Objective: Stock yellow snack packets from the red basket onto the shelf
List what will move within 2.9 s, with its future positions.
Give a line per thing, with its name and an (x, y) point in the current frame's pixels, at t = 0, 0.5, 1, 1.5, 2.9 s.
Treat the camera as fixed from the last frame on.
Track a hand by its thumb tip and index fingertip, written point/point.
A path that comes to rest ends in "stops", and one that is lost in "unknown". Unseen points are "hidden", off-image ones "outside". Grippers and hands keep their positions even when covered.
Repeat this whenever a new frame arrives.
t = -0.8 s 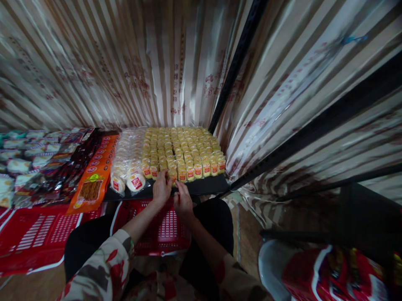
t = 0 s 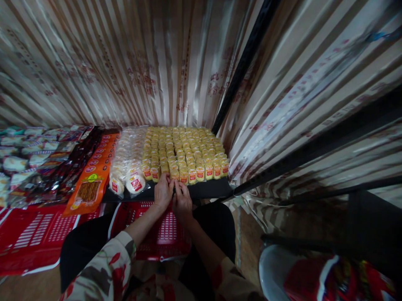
left hand: (172, 181)/(170, 177) (170, 181)/(172, 178) (173, 166)/(171, 158) (178, 164)/(175, 156) (172, 165)/(175, 161)

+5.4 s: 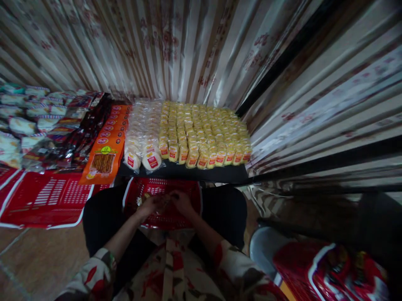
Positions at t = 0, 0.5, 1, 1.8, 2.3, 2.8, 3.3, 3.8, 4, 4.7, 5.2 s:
yellow snack packet: (163, 200) (164, 201) (168, 202) (184, 199) (197, 194) (188, 183) (173, 172) (169, 169) (167, 165) (165, 159) (164, 156)
left hand: (168, 203)/(166, 203) (161, 206)/(163, 195) (159, 202)/(166, 197) (186, 204)/(183, 197) (195, 194)/(194, 185) (185, 182)/(184, 173) (157, 175)/(160, 168) (151, 176)/(156, 165) (147, 176)/(152, 165) (160, 177)/(166, 166) (162, 173)/(167, 162)
right hand: (173, 199)/(168, 197) (177, 199)/(170, 189) (175, 203)/(171, 192) (187, 196)/(186, 184) (199, 196)/(195, 185) (189, 188)/(191, 174) (174, 176)/(176, 168) (171, 172)/(173, 164) (169, 168)/(172, 159) (170, 165)/(168, 159) (171, 170)/(166, 161)

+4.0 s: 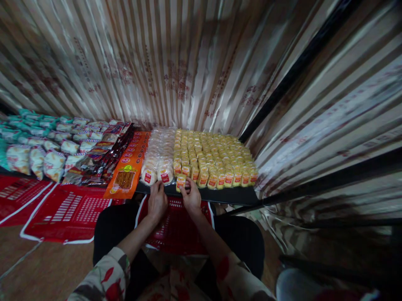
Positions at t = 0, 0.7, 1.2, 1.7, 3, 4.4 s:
yellow snack packet: (181, 183) (179, 177) stops
left hand: (162, 193)/(166, 183) (174, 195)/(179, 184) (175, 191)/(180, 181) (167, 194)/(172, 183) (158, 191)/(163, 182) (152, 177)/(147, 168)
right hand: (182, 186)/(185, 179) (183, 183)/(181, 178) (184, 188)/(179, 180) (185, 189)/(180, 180) (169, 190)/(165, 180) (166, 187)/(164, 176)

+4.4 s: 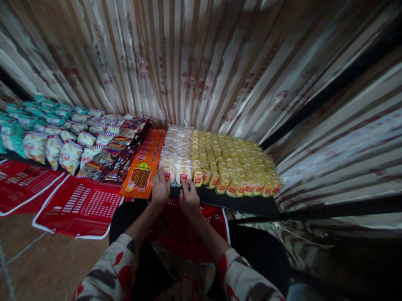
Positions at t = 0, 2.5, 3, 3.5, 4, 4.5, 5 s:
yellow snack packet: hidden hidden (186, 215) (203, 216) (238, 214) (219, 197) (200, 196)
left hand: (169, 179)/(164, 168) (173, 219)/(175, 217) unknown

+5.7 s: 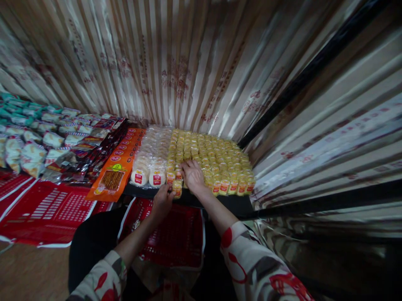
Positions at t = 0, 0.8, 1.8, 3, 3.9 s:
yellow snack packet: (177, 190) (180, 197) (179, 181) stops
left hand: (173, 193)/(174, 189) (176, 203)/(177, 199) (169, 189)/(172, 181) (170, 187)/(170, 178) (168, 192)/(172, 187)
right hand: (182, 171)/(180, 169) (183, 202)/(183, 196) (182, 185)/(182, 186) (180, 187)/(177, 182) (182, 192)/(178, 186)

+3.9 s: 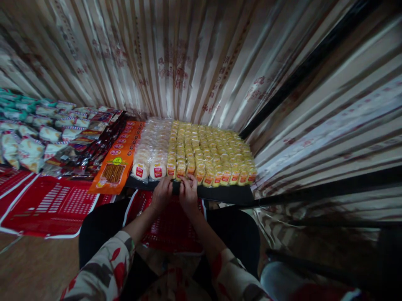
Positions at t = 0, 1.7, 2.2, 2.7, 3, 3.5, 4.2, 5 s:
yellow snack packet: hidden hidden (147, 210) (154, 209) (161, 214) (168, 211) (183, 187) (190, 178)
right hand: (184, 184)/(179, 178) (157, 229)/(158, 230) (161, 228)/(160, 232) unknown

